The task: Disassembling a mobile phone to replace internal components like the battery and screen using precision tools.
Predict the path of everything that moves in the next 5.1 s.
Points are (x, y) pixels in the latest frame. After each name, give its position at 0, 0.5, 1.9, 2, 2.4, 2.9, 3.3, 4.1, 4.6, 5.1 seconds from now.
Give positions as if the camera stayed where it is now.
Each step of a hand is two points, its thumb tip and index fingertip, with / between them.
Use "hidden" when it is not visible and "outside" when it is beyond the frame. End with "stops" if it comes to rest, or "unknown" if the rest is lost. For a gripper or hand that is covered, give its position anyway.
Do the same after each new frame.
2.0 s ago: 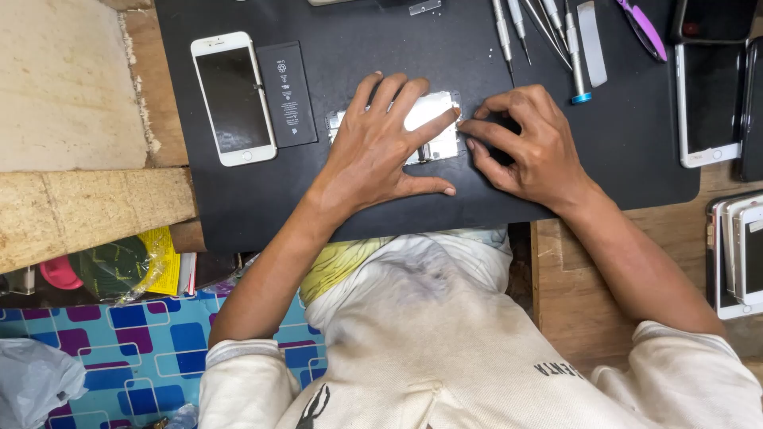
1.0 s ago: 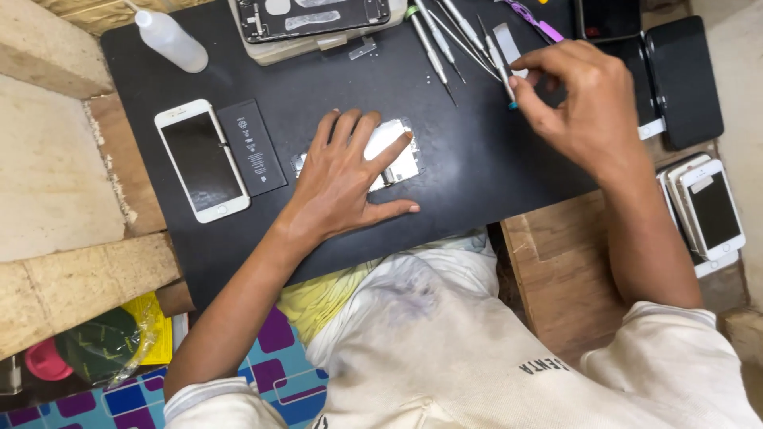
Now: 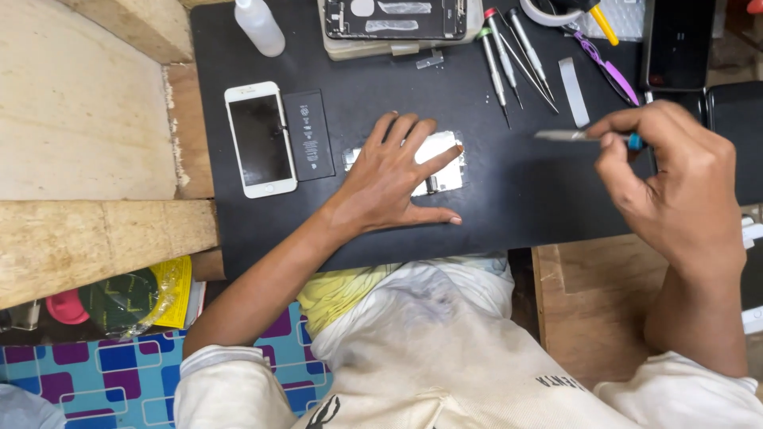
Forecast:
silver precision screwdriver with blue cap: (587, 137) (534, 141) (540, 53) (541, 52) (523, 72) (525, 67) (522, 67) (522, 67) (522, 68) (507, 101)
right hand: (617, 133)/(598, 139) (511, 153)/(513, 141) (523, 63)/(585, 19) (523, 62)/(585, 18) (501, 85)/(563, 35) (500, 79)/(564, 27) (500, 77)/(563, 29) (502, 74)/(563, 28) (502, 75)/(564, 28) (487, 113)/(537, 72)

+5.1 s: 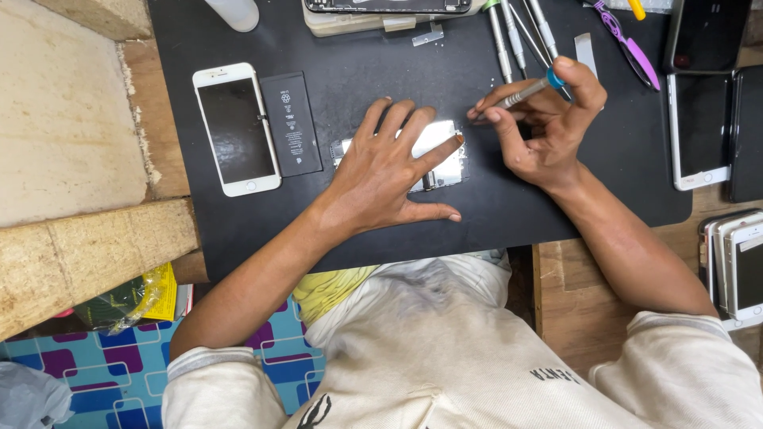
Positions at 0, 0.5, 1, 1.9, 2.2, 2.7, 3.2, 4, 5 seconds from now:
silver precision screwdriver with blue cap: (517, 98) (509, 104) (492, 120) (481, 128) (482, 128) (487, 130) (577, 42) (560, 48) (527, 65)
right hand: (492, 106)/(555, 66) (484, 114)/(536, 80) (471, 126)/(516, 105) (469, 129)/(499, 123) (461, 132)/(499, 122) (470, 133)/(501, 123) (562, 39)/(656, 12) (542, 46)/(621, 6) (512, 76)/(570, 30)

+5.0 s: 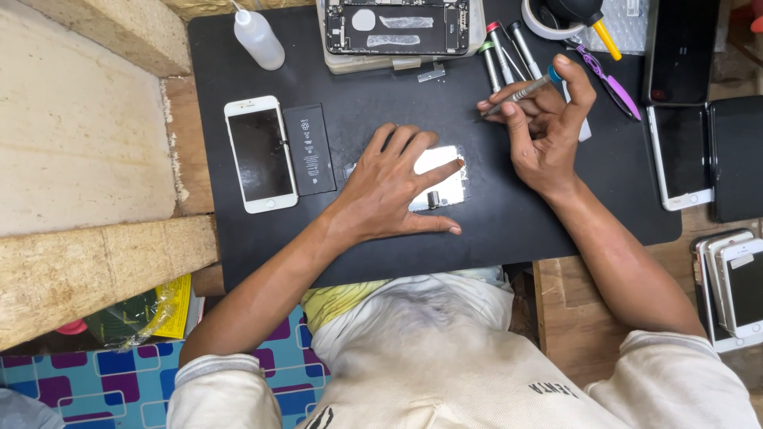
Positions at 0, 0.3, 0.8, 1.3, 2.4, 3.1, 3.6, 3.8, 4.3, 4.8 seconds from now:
silver precision screwdriver with blue cap: (519, 94) (522, 94) (537, 88) (533, 91) (528, 100) (525, 102) (515, 141) (506, 145) stops
left hand: (462, 232)/(459, 164) (462, 233)/(460, 163) (461, 231)/(462, 161) (462, 232)/(461, 162) (461, 233)/(460, 159) (460, 229)/(448, 140) (444, 182)/(438, 154) (438, 179)/(443, 152) stops
right hand: (506, 103)/(553, 65) (509, 101)/(561, 63) (523, 88)/(592, 47) (520, 93)/(581, 50) (512, 104)/(570, 66) (508, 109)/(562, 69) (498, 148)/(544, 119) (493, 152)/(539, 118) (493, 153)/(535, 120) (491, 153)/(531, 119)

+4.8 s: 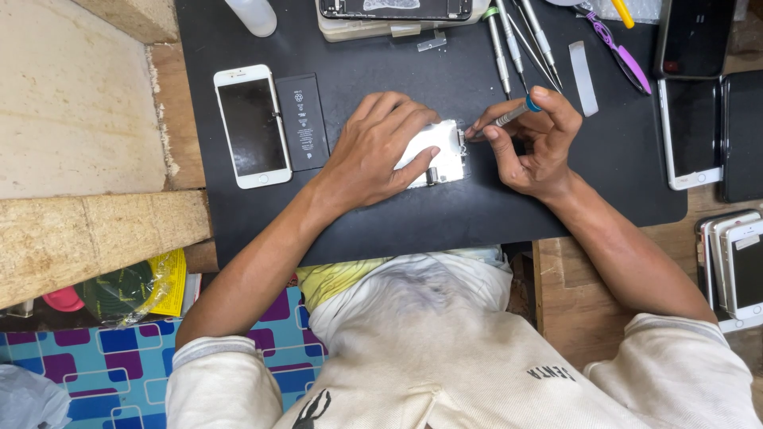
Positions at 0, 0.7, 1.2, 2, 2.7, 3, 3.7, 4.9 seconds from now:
silver precision screwdriver with blue cap: (503, 119) (491, 125) (489, 131) (531, 107) (554, 52) (555, 55) (536, 65) (518, 128)
right hand: (492, 125)/(535, 86) (479, 132)/(513, 94) (473, 137)/(501, 116) (508, 105)/(565, 91) (540, 49)/(605, 15) (539, 54)/(609, 21) (518, 66)/(578, 29) (504, 127)/(552, 107)

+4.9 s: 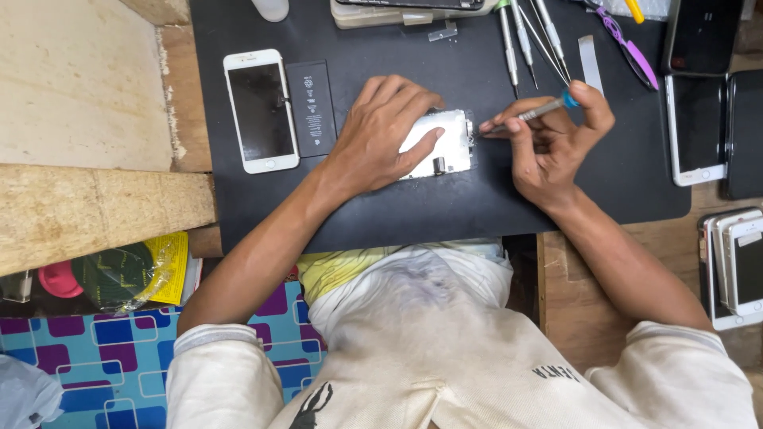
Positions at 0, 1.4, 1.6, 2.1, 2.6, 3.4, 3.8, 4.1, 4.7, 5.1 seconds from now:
silver precision screwdriver with blue cap: (529, 114) (556, 71) (556, 70) (556, 71) (557, 71) (525, 101) (523, 103) (504, 123) (494, 125) (496, 125)
right hand: (514, 114)/(565, 91) (551, 70)/(621, 31) (551, 70)/(618, 30) (554, 73)/(617, 31) (553, 72)/(620, 32) (517, 108)/(568, 65) (513, 112)/(562, 69) (491, 131)/(536, 102) (488, 129)/(514, 108) (479, 130)/(517, 109)

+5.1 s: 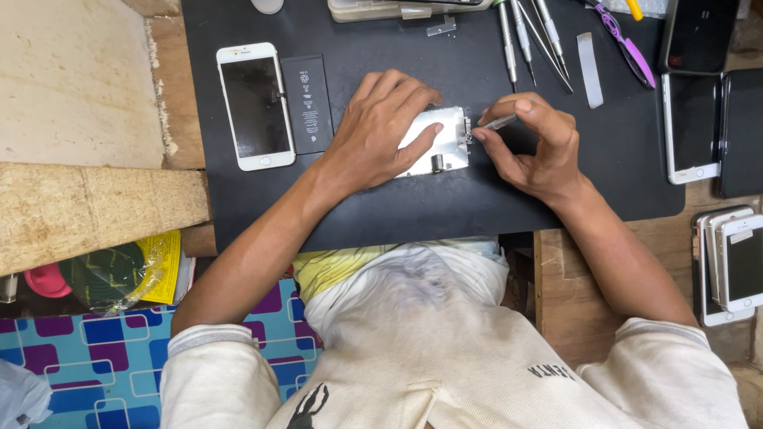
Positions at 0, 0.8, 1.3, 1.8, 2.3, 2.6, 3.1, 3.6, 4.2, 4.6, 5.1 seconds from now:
silver precision screwdriver with blue cap: (497, 123) (496, 127) (582, 59) (574, 58) (577, 58) (571, 58) (570, 78) (521, 130) (506, 132) (496, 135) (500, 135)
right hand: (479, 128)/(519, 107) (482, 134)/(516, 113) (572, 51)/(649, 26) (558, 54)/(628, 31) (561, 53)/(633, 31) (558, 51)/(631, 21) (552, 72)/(629, 44) (503, 132)/(553, 122) (492, 141)/(540, 117) (487, 138)/(517, 125) (476, 134)/(517, 126)

